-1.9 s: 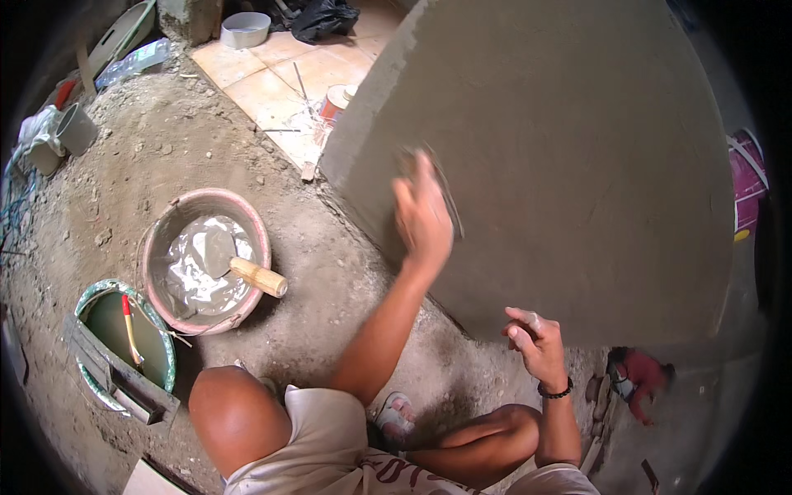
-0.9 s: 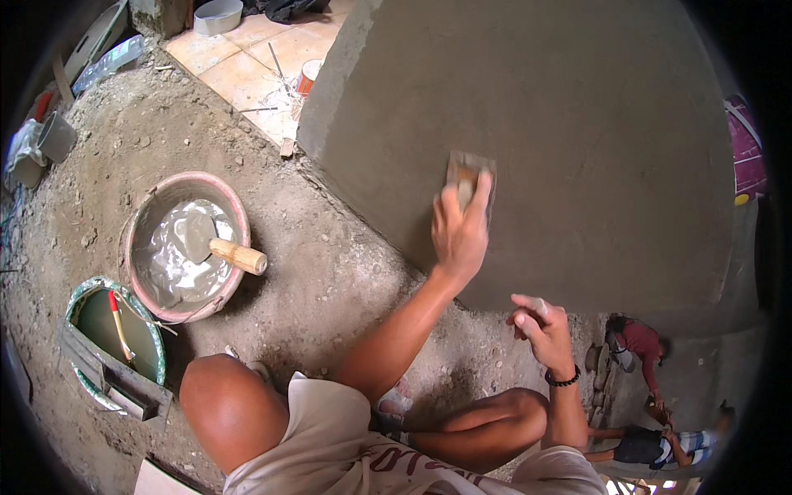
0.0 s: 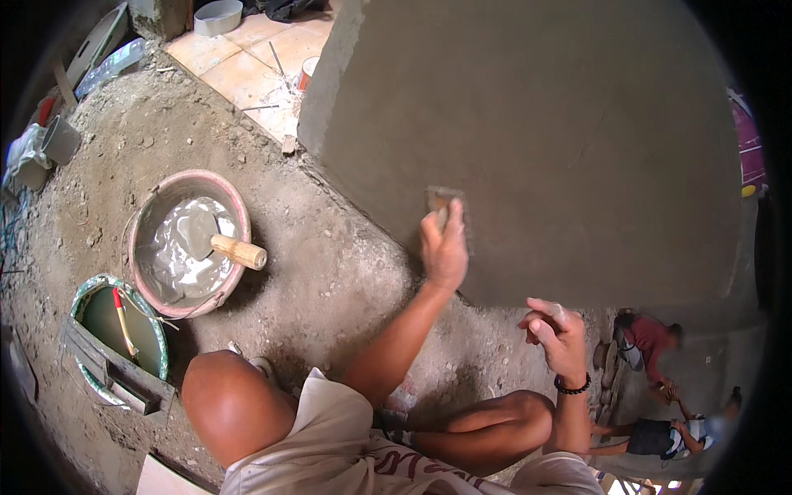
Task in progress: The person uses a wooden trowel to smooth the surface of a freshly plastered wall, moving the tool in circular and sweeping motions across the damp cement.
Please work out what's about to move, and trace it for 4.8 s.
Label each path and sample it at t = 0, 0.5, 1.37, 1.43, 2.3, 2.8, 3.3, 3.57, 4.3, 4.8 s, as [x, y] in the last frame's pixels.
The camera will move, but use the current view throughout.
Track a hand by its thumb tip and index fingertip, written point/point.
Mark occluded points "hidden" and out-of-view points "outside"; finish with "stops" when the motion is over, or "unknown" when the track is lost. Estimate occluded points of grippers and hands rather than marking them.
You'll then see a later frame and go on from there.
wooden-handled plastering trowel: [447, 215] [403, 210] [397, 215] [377, 194] [430, 178] [487, 221] [496, 217] [435, 217] [468, 173] [459, 109]
left hand: [452, 218]/[447, 188] [407, 201]/[389, 176] [392, 209]/[371, 194] [388, 189]/[366, 171] [436, 192]/[417, 161] [487, 232]/[484, 200] [503, 239]/[500, 205] [438, 221]/[415, 192] [474, 191]/[457, 153] [467, 130]/[449, 86]
right hand: [532, 326]/[528, 306] [537, 332]/[531, 313] [530, 334]/[523, 316] [530, 337]/[524, 319] [521, 329]/[514, 310] [532, 335]/[526, 316] [544, 355]/[538, 338] [545, 359]/[541, 339] [554, 370]/[549, 353] [550, 367]/[545, 350]

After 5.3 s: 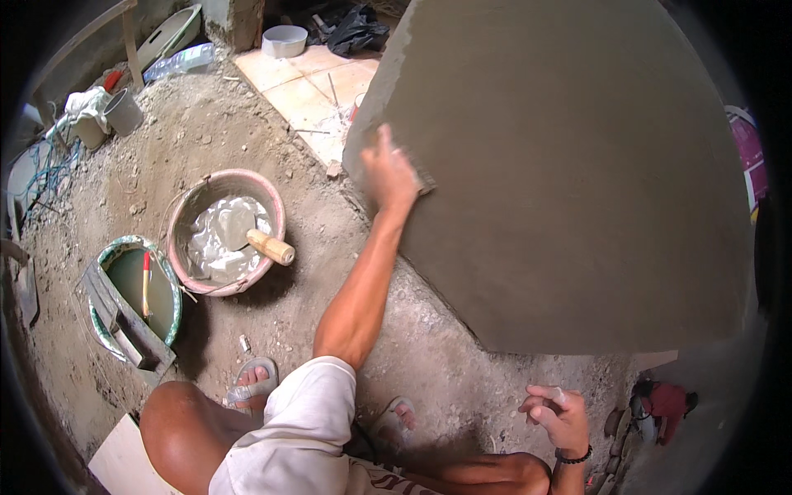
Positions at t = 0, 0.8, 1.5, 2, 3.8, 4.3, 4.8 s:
wooden-handled plastering trowel: [396, 162] [408, 157] [478, 156] [468, 143] [459, 238] [461, 259] [445, 273]
left hand: [402, 159]/[387, 133] [417, 160]/[400, 130] [482, 168]/[489, 126] [477, 157]/[483, 114] [467, 247]/[458, 215] [473, 270]/[470, 241] [440, 269]/[426, 246]
right hand: [532, 409]/[527, 390] [511, 368]/[506, 349] [507, 350]/[503, 330] [507, 349]/[504, 329] [520, 375]/[517, 356] [524, 357]/[519, 336] [527, 371]/[524, 349]

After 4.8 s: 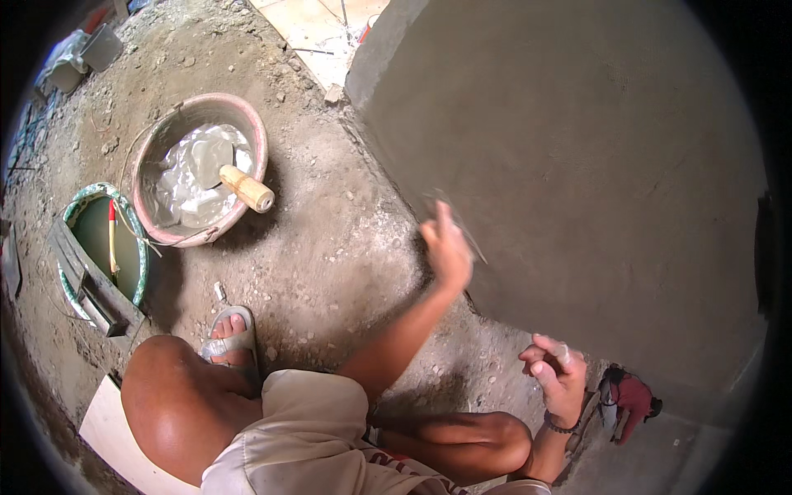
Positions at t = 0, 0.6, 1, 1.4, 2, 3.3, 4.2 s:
wooden-handled plastering trowel: [453, 229] [443, 199] [452, 213] [465, 218] [525, 263] [474, 229] [479, 242]
left hand: [448, 223]/[435, 195] [455, 211]/[439, 180] [466, 223]/[450, 194] [480, 233]/[465, 204] [525, 276]/[518, 245] [478, 237]/[467, 204] [488, 253]/[481, 221]
right hand: [530, 367]/[530, 340] [525, 377]/[524, 353] [531, 397]/[531, 373] [535, 405]/[536, 380] [540, 415]/[542, 386] [520, 397]/[520, 367] [511, 387]/[510, 361]

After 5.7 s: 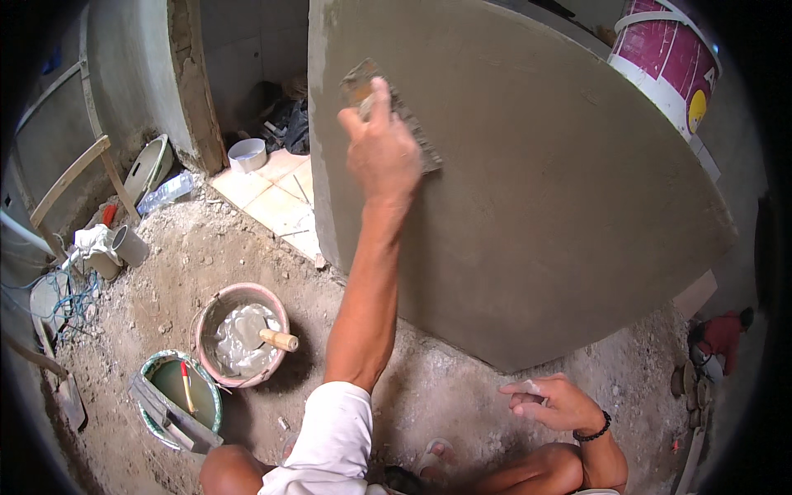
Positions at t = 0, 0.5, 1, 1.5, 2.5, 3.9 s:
wooden-handled plastering trowel: [389, 118] [355, 109] [359, 63] [358, 57] outside [374, 3]
left hand: [402, 134]/[383, 94] [366, 108]/[352, 70] [373, 71]/[362, 33] [372, 60]/[368, 19] outside [390, 29]/outside
right hand: [518, 407]/[507, 392] [508, 409]/[496, 391] [493, 397]/[479, 380] [481, 387]/[467, 367] [479, 373]/[469, 351] [475, 380]/[465, 359]

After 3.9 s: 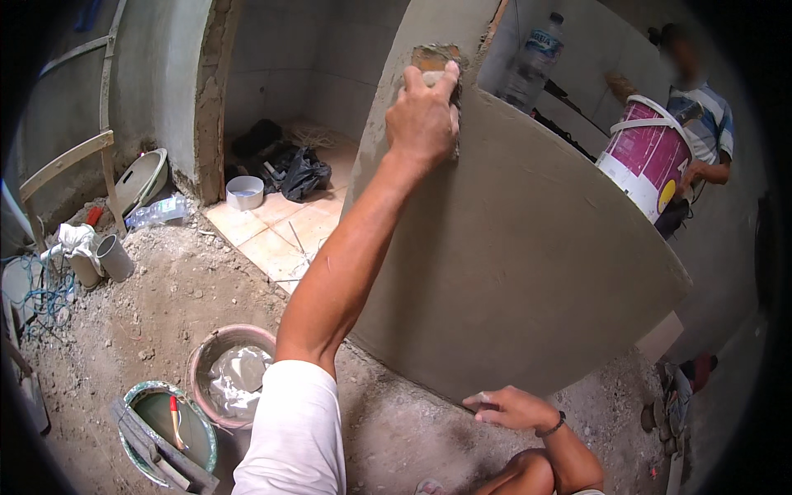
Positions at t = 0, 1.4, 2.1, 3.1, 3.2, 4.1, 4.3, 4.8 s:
wooden-handled plastering trowel: [434, 87] [419, 247] [376, 219] [442, 230] [429, 269] [414, 320] [418, 235] [419, 295]
left hand: [442, 114]/[447, 73] [411, 257]/[430, 230] [383, 222]/[386, 185] [430, 254]/[455, 221] [420, 291]/[446, 261] [418, 323]/[409, 300] [423, 251]/[414, 217] [429, 305]/[418, 280]
right hand: [477, 418]/[466, 401] [473, 415]/[463, 401] [481, 428]/[469, 413] [475, 416]/[461, 401] [473, 417]/[459, 402] [501, 433]/[489, 423] [508, 432]/[496, 425] [514, 442]/[499, 428]

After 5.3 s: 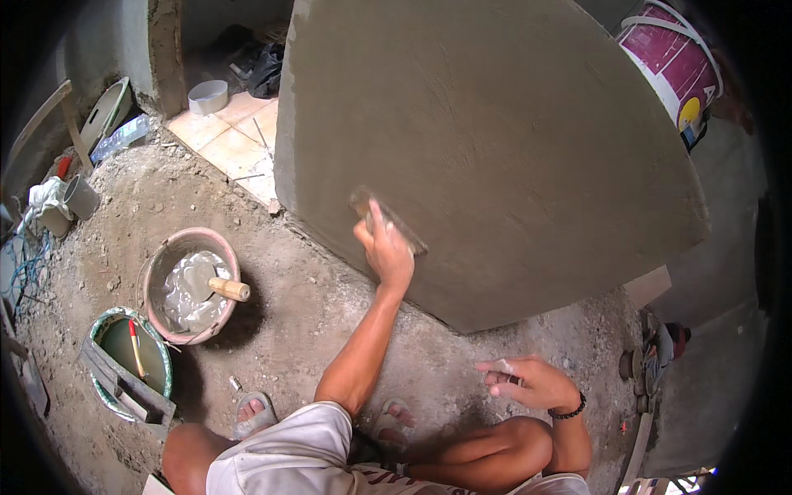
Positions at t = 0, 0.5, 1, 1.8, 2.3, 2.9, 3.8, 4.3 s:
wooden-handled plastering trowel: [386, 222] [408, 232] [382, 259] [410, 264] [417, 271] [346, 236] [341, 179] [332, 175]
left hand: [396, 229]/[378, 202] [423, 241]/[407, 213] [385, 259]/[363, 243] [416, 267]/[404, 241] [420, 278]/[408, 255] [360, 232]/[338, 214] [358, 179]/[340, 152] [344, 171]/[327, 144]
right hand: [492, 388]/[478, 365] [493, 392]/[480, 370] [500, 394]/[487, 372] [487, 372]/[476, 350] [476, 355]/[466, 333] [478, 364]/[464, 342] [458, 349]/[446, 326] [452, 358]/[440, 337]

